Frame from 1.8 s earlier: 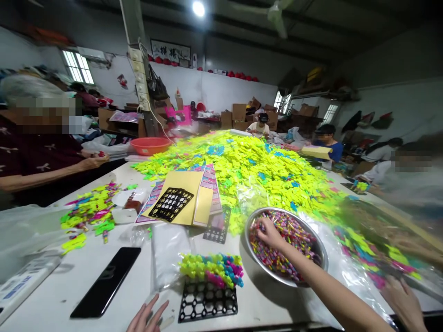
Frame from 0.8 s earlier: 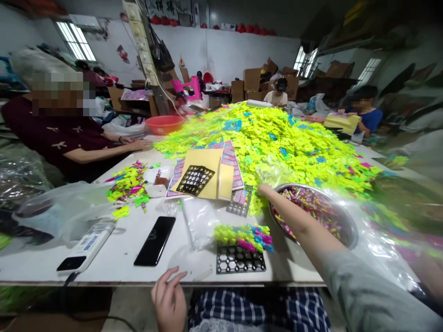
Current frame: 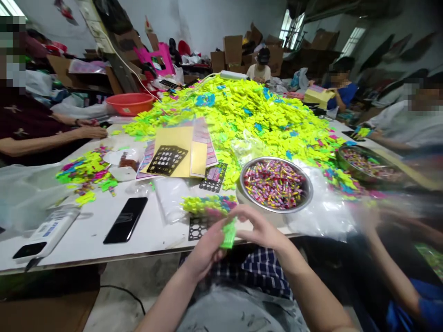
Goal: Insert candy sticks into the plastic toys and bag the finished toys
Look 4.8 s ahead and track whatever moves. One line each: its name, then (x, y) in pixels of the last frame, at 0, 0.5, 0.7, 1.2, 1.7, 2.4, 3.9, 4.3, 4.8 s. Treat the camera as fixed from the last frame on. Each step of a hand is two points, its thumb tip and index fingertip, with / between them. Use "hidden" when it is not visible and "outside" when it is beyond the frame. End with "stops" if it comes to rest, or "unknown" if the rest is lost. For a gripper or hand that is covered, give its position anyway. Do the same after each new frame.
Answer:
green plastic toy: (229, 232) (233, 235) (233, 237) (227, 230) (225, 243) (222, 241) (218, 240) (220, 239) (206, 240)
candy stick: hidden (241, 252) (236, 255) hidden hidden (225, 259) hidden (233, 261) (231, 251)
left hand: (227, 232)/(233, 221) (232, 232)/(228, 230) (230, 232)/(226, 230) (227, 232)/(224, 229) (218, 236)/(235, 234) (220, 230)/(233, 235) (223, 238)/(229, 239) (219, 238)/(221, 238) (207, 240)/(207, 237)
right hand: (233, 235)/(228, 221) (240, 256)/(237, 266) (236, 257)/(231, 265) (238, 250)/(231, 247) (229, 247)/(228, 250) (228, 259)/(218, 255) (225, 256)/(223, 266) (228, 248)/(225, 261) (211, 255)/(209, 260)

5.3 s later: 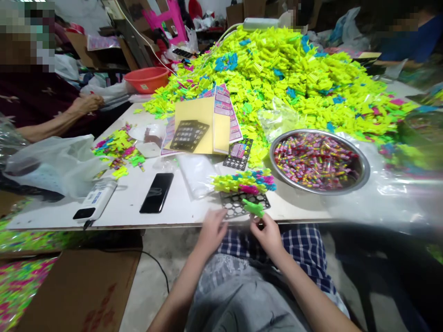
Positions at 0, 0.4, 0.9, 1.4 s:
green plastic toy: (254, 208) (260, 194) (253, 197) (258, 190)
candy stick: (260, 222) (260, 208) (255, 208) hidden
left hand: (226, 223)/(230, 212) (234, 233)/(241, 221) (233, 233)/(241, 222) (232, 230)/(240, 221)
right hand: (253, 223)/(252, 222) (255, 204)/(254, 203) (250, 202)/(249, 204) (249, 201)/(248, 204)

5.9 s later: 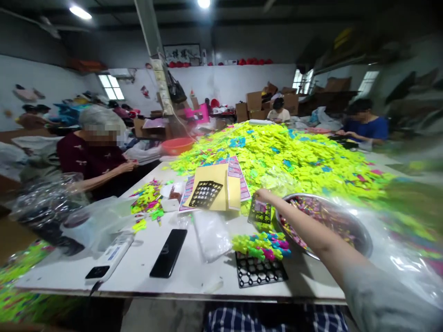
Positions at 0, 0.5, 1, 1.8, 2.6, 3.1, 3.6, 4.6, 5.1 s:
yellow plastic toy: hidden hidden hidden (274, 262) (288, 278) (292, 281) (295, 289) (291, 290) (283, 279)
candy stick: hidden hidden hidden (302, 282) (308, 293) (311, 300) (314, 309) (315, 309) (308, 308)

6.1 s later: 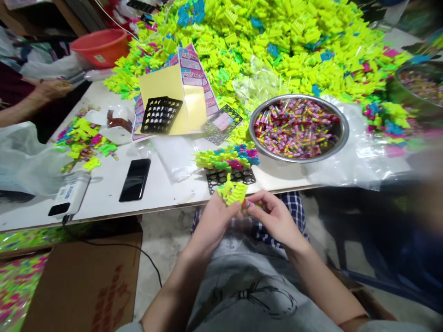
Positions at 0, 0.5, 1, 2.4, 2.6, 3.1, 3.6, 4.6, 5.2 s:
yellow plastic toy: (232, 192) (231, 194) (230, 198) (242, 284) (241, 287) (243, 286) (241, 286) (242, 225) (205, 217)
left hand: (243, 202)/(238, 192) (241, 204)/(238, 200) (239, 205)/(235, 199) (249, 299)/(247, 290) (250, 303)/(245, 296) (252, 303)/(250, 299) (249, 301)/(244, 295) (249, 229)/(242, 219) (214, 218)/(206, 209)
right hand: (248, 209)/(247, 202) (247, 211)/(243, 205) (248, 212)/(242, 208) (252, 300)/(256, 313) (254, 304)/(255, 317) (256, 303)/(265, 320) (255, 302)/(264, 318) (285, 138)/(283, 133) (264, 121)/(268, 117)

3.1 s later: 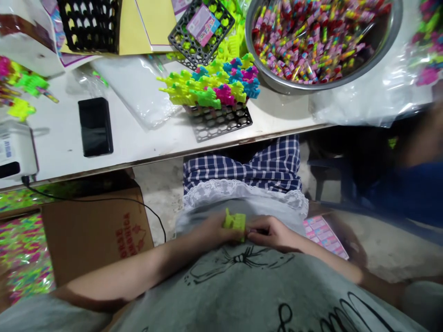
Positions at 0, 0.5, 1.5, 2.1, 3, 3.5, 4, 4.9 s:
yellow plastic toy: (235, 223) (233, 223) (233, 171) (186, 165) (215, 143) (229, 148) (220, 148) (221, 147)
candy stick: hidden hidden hidden (268, 8) (233, 156) (240, 165) (239, 162) (245, 159)
left hand: (244, 235)/(241, 231) (241, 234)/(236, 229) (241, 174)/(232, 166) (196, 165)/(188, 157) (220, 142)/(218, 139) (234, 147)/(232, 152) (231, 152)/(222, 148) (230, 148)/(223, 147)
right hand: (248, 235)/(254, 245) (247, 234)/(254, 243) (298, 46)/(296, 37) (268, 11)/(273, 3) (234, 161)/(222, 164) (240, 167)/(230, 179) (236, 162)/(229, 174) (236, 166)/(227, 135)

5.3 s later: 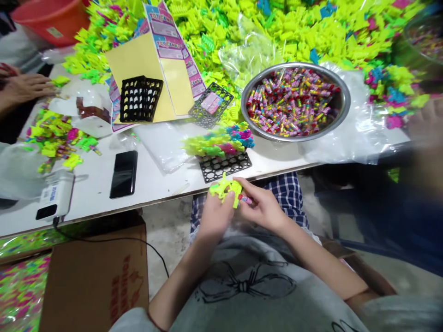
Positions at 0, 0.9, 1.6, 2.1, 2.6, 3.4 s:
yellow plastic toy: (226, 190) (215, 184) (231, 168) (223, 167) (219, 166) hidden
candy stick: (246, 199) (227, 195) (232, 176) hidden hidden hidden
left hand: (235, 190)/(229, 187) (216, 185)/(214, 186) (224, 203)/(224, 187) (223, 202)/(224, 187) (220, 202)/(224, 187) (208, 197)/(212, 181)
right hand: (241, 204)/(232, 179) (227, 200)/(223, 203) (223, 174)/(226, 176) (220, 172)/(221, 174) (221, 173)/(221, 177) (275, 131)/(264, 127)

